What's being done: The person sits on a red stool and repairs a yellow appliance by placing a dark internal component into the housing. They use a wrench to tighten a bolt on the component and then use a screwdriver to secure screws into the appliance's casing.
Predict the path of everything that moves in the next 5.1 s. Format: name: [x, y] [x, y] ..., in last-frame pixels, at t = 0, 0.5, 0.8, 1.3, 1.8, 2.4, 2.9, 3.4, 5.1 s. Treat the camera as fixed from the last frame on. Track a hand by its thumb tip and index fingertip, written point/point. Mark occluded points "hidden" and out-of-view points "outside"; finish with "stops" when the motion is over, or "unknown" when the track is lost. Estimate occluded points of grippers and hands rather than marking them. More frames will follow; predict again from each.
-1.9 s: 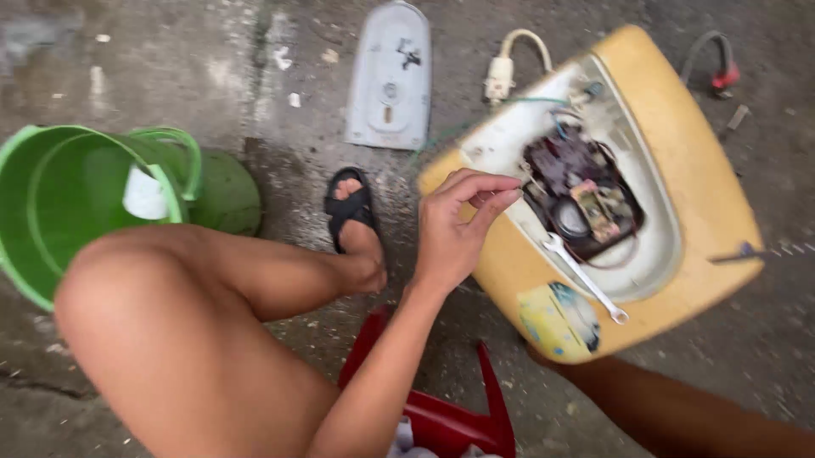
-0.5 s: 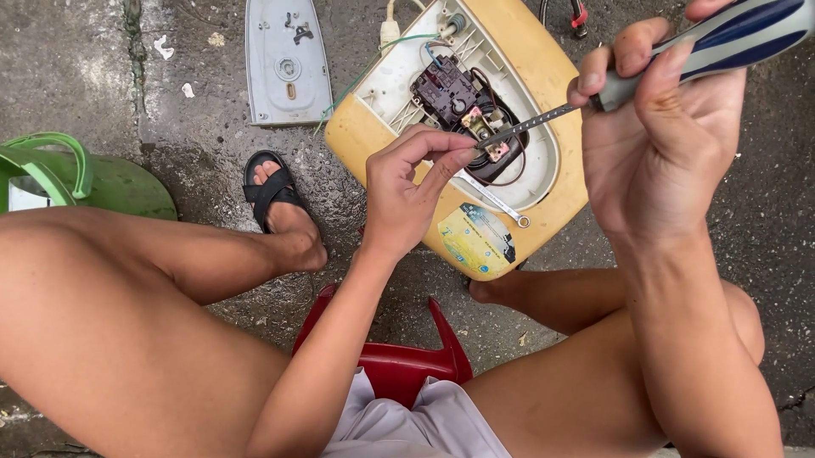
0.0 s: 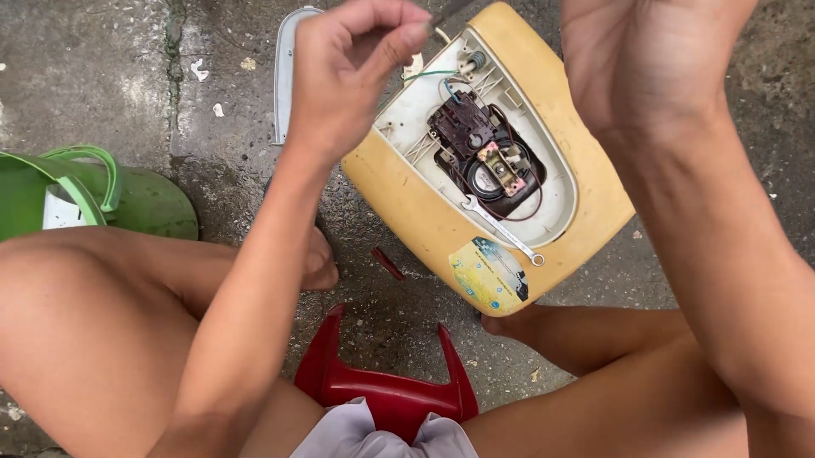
grey and blue screwdriver: [608, 54] outside [607, 8] [556, 26] [554, 14] [543, 38] [516, 40] [526, 54] [520, 48]
small metal screw: [429, 24] [468, 51] [497, 82] [479, 89] [476, 87] [471, 83] hidden hidden hidden
left hand: [425, 32]/[426, 31] [461, 56]/[462, 54] [498, 88]/[491, 84] [476, 92]/[472, 79] [476, 92]/[470, 85] [462, 90]/[473, 73] [484, 88]/[475, 79] [494, 99]/[480, 88] [524, 74]/[546, 28]

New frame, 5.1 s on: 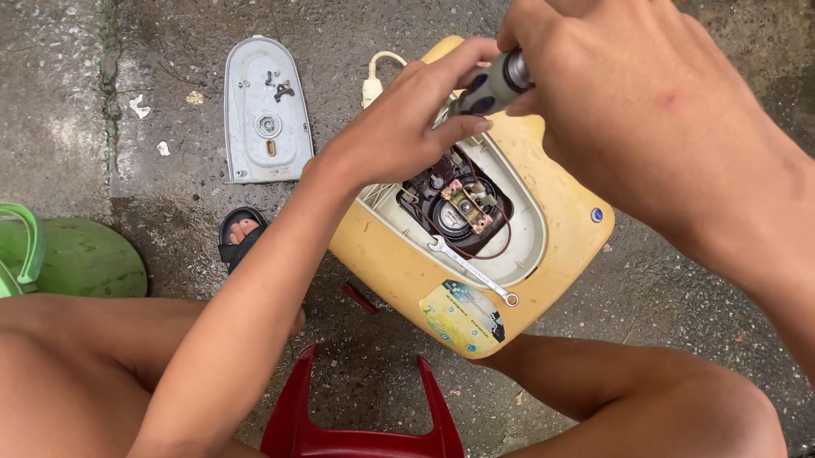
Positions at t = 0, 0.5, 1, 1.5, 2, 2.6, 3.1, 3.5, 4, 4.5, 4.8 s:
grey and blue screwdriver: [484, 93] [493, 85] [479, 105] [480, 97] [503, 98] [478, 95] [488, 97] [495, 104] [476, 110] [483, 122] [491, 93]
left hand: [490, 120]/[510, 72] [493, 100]/[502, 49] [510, 133]/[505, 71] [490, 129]/[505, 15] [497, 122]/[514, 72] [486, 127]/[497, 28] [495, 125]/[502, 63] [509, 139]/[476, 83] [509, 151]/[487, 88] [516, 158]/[509, 69] [498, 124]/[498, 71]
right hand: [528, 95]/[547, 58] [488, 107]/[544, 22] [455, 77]/[584, 75] [488, 81]/[540, 43] [510, 105]/[528, 52] [498, 100]/[544, 64] [479, 114]/[559, 50] [460, 66]/[591, 76] [458, 72]/[582, 85] [487, 71]/[580, 96] [475, 109]/[558, 53]

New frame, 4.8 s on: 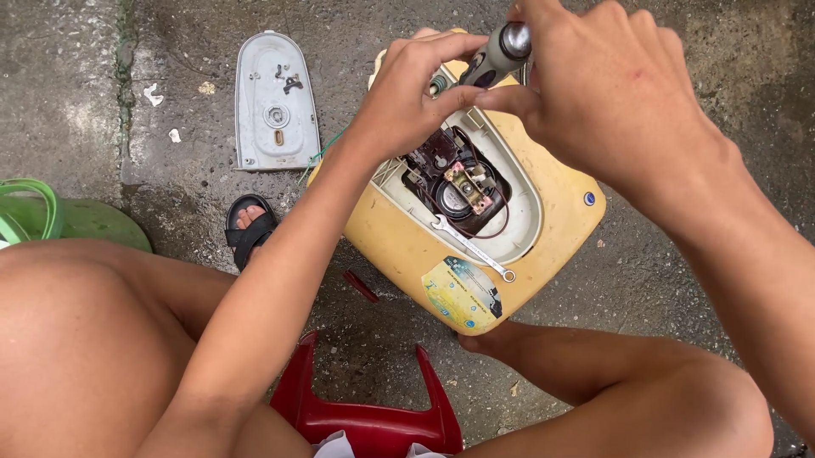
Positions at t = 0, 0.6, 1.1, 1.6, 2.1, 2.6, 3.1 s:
grey and blue screwdriver: [486, 67] [491, 65] [475, 73] [478, 72] [477, 70] [467, 88] [509, 103]
left hand: [493, 96]/[493, 50] [497, 98]/[498, 57] [503, 117]/[484, 56] [492, 99]/[488, 73] [495, 119]/[490, 59] [410, 76]/[400, 17] [266, 159]/[271, 153]
right hand: [472, 80]/[545, 31] [473, 58]/[551, 37] [464, 36]/[546, 39] [517, 83]/[518, 36] [492, 54]/[534, 53] [479, 89]/[507, 58] [537, 92]/[561, 67]

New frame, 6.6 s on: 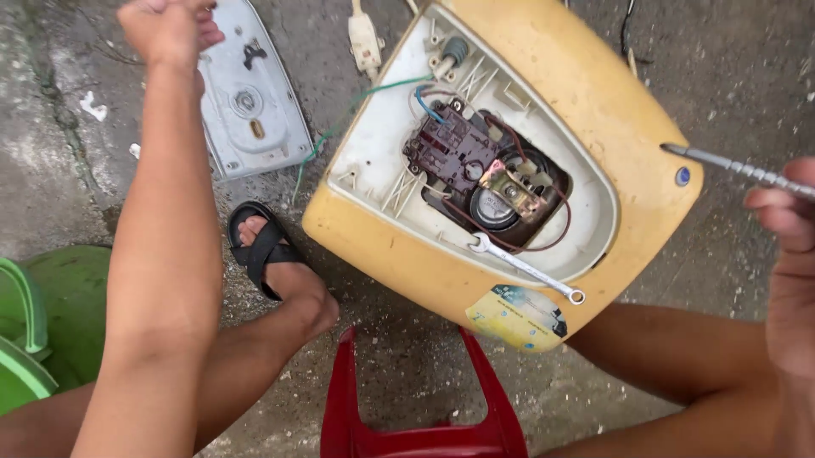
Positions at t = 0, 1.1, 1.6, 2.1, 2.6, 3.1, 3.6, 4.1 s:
grey and blue screwdriver: hidden outside outside outside [809, 224] [737, 171] [731, 177] [714, 179]
small black cable clamp: [252, 55] hidden [510, 260] [494, 236] [505, 251] [493, 235] [499, 207] [508, 172]
left hand: [206, 8]/[209, 10] [639, 427]/[618, 383] [550, 420]/[556, 387] [516, 401]/[526, 371] [506, 394]/[499, 355] [456, 323]/[455, 318] [479, 327]/[469, 331] [456, 277]/[457, 239]

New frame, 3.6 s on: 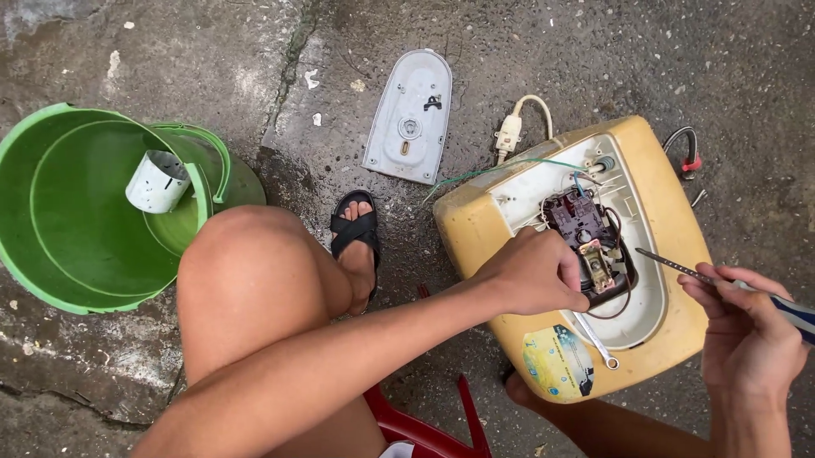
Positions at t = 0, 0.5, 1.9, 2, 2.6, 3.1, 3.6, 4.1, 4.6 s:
grey and blue screwdriver: [751, 296] [742, 293] outside outside outside outside outside [812, 432] outside
small black cable clamp: [579, 273] [598, 248] [622, 186] [624, 182] hidden hidden hidden hidden [610, 177]
left hand: [583, 305]/[574, 306] [598, 262]/[591, 251] [651, 175]/[625, 183] [649, 177]/[624, 182] [625, 178]/[595, 166] [627, 179]/[602, 174] [625, 185]/[602, 181] [619, 179]/[588, 178] [622, 188]/[603, 176]
right hand: [725, 292]/[723, 276] [710, 287]/[710, 272] [779, 349]/[780, 329] [785, 364]/[784, 342] outside outside [805, 429]/[786, 399] [758, 408]/[747, 380] [756, 414]/[746, 383]

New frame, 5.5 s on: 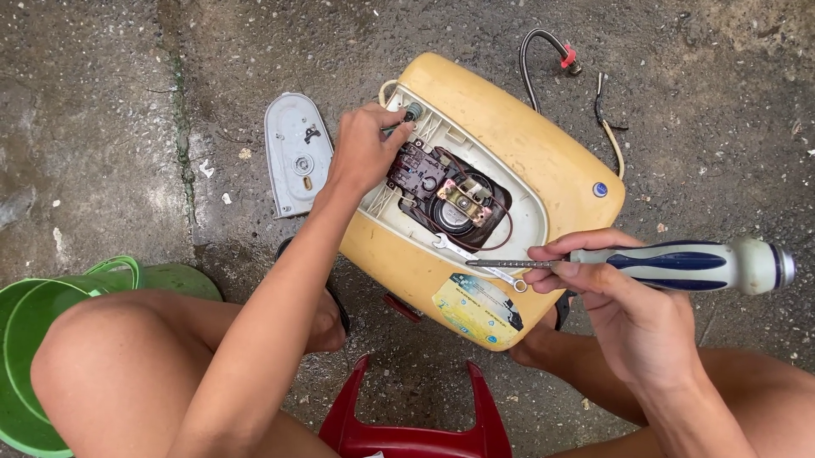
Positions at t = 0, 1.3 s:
left hand: [412, 124]/[405, 111] [414, 123]/[406, 130]

